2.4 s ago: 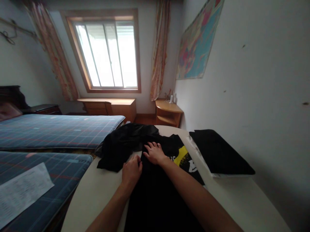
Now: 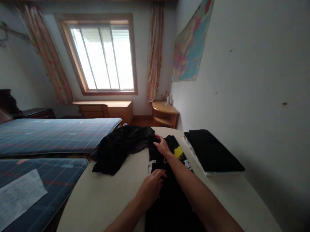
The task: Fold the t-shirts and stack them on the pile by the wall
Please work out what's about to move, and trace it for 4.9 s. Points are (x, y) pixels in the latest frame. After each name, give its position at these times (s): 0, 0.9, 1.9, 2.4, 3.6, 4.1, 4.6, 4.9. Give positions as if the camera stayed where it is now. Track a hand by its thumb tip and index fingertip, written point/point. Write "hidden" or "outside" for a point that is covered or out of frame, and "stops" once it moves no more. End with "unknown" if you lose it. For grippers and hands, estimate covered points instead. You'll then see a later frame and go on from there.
left hand: (159, 183)/(167, 178) (162, 188)/(168, 175) (162, 188)/(168, 175) (161, 188)/(168, 175) (166, 190)/(163, 187) (169, 195)/(171, 184) (168, 190)/(168, 176) (165, 185)/(164, 173)
right hand: (154, 142)/(155, 135) (155, 135)/(154, 134) (159, 139)/(158, 135) (153, 140)/(152, 135) (158, 148)/(161, 150) (160, 146)/(162, 144) (162, 155)/(162, 148) (165, 155)/(165, 148)

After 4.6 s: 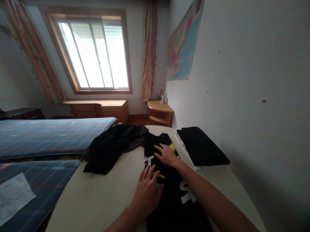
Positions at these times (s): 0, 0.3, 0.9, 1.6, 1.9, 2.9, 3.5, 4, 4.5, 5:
black t-shirt with yellow and white print: (168, 178) (168, 178) (167, 172) (169, 182) (170, 187) (171, 190) (171, 190) (173, 195) stops
left hand: (159, 185)/(160, 172) (157, 181)/(156, 169) (156, 181)/(156, 172) outside/(158, 209) outside/(149, 224) outside outside outside outside outside
right hand: (155, 153)/(155, 145) (158, 152)/(158, 145) (159, 144)/(162, 139) (169, 193)/(167, 174) (171, 195)/(166, 181) (177, 195)/(168, 188) outside/(183, 228) outside outside outside

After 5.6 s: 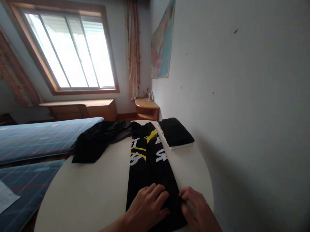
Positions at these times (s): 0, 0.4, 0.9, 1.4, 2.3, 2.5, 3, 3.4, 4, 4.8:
left hand: (170, 207)/(168, 196) (161, 197)/(165, 198) (167, 204)/(167, 206) (168, 209)/(167, 209) (158, 212)/(159, 212) (159, 214)/(159, 209) (163, 214)/(164, 207) (166, 218)/(169, 213) (133, 162)/(138, 158) (133, 163)/(135, 162)
right hand: (183, 203)/(182, 205) (182, 209)/(178, 204) (198, 216)/(184, 206) (197, 216)/(190, 216) (150, 148)/(151, 150) (145, 140)/(148, 144) (146, 140)/(146, 137) (143, 154)/(141, 146) (136, 227)/(134, 219) unknown

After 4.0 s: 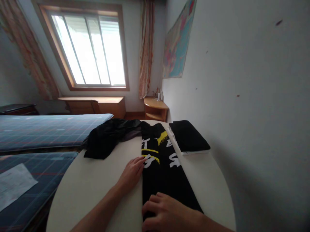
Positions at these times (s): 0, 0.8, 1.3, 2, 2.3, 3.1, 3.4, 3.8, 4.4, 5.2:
black t-shirt with yellow and white print: (162, 169) (160, 171) (157, 179) (156, 186) (157, 181) (154, 172) (154, 172) (154, 173) (156, 175) (154, 172)
left hand: (143, 164)/(147, 160) (142, 165)/(144, 164) (142, 167)/(146, 162) (145, 171)/(145, 160) (146, 173)/(146, 159) (147, 173)/(146, 159) (146, 174)/(146, 159) (147, 174)/(148, 159) (153, 178)/(156, 163) (140, 141)/(142, 137)

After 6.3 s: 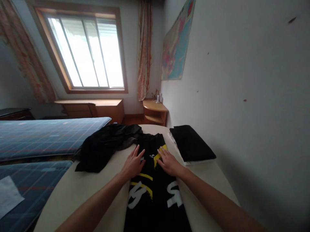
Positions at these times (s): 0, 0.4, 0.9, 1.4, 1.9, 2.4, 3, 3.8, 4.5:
black t-shirt with yellow and white print: (154, 184) (154, 196) (154, 199) (155, 203) (156, 195) (155, 202) (155, 194) (154, 179) (156, 210)
left hand: (143, 160)/(144, 150) outside outside outside (143, 225)/(147, 205) outside/(142, 231) (141, 207)/(146, 199) outside/(150, 220) outside
right hand: (157, 160)/(157, 150) outside/(159, 208) outside outside (167, 221)/(160, 203) outside (177, 230)/(165, 200) outside/(161, 211) outside

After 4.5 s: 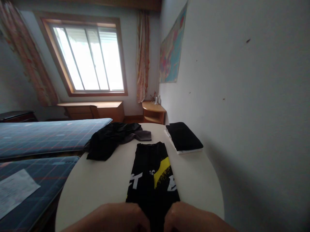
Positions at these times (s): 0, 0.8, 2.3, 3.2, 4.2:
black t-shirt with yellow and white print: (153, 180) (153, 181) (153, 174) (152, 173) (152, 169)
left hand: outside (143, 205)/(151, 197) (145, 140)/(148, 137) (147, 152)/(148, 145) (149, 182)/(152, 165)
right hand: outside (166, 204)/(163, 199) (160, 141)/(157, 138) (151, 148)/(151, 144) (150, 196)/(147, 172)

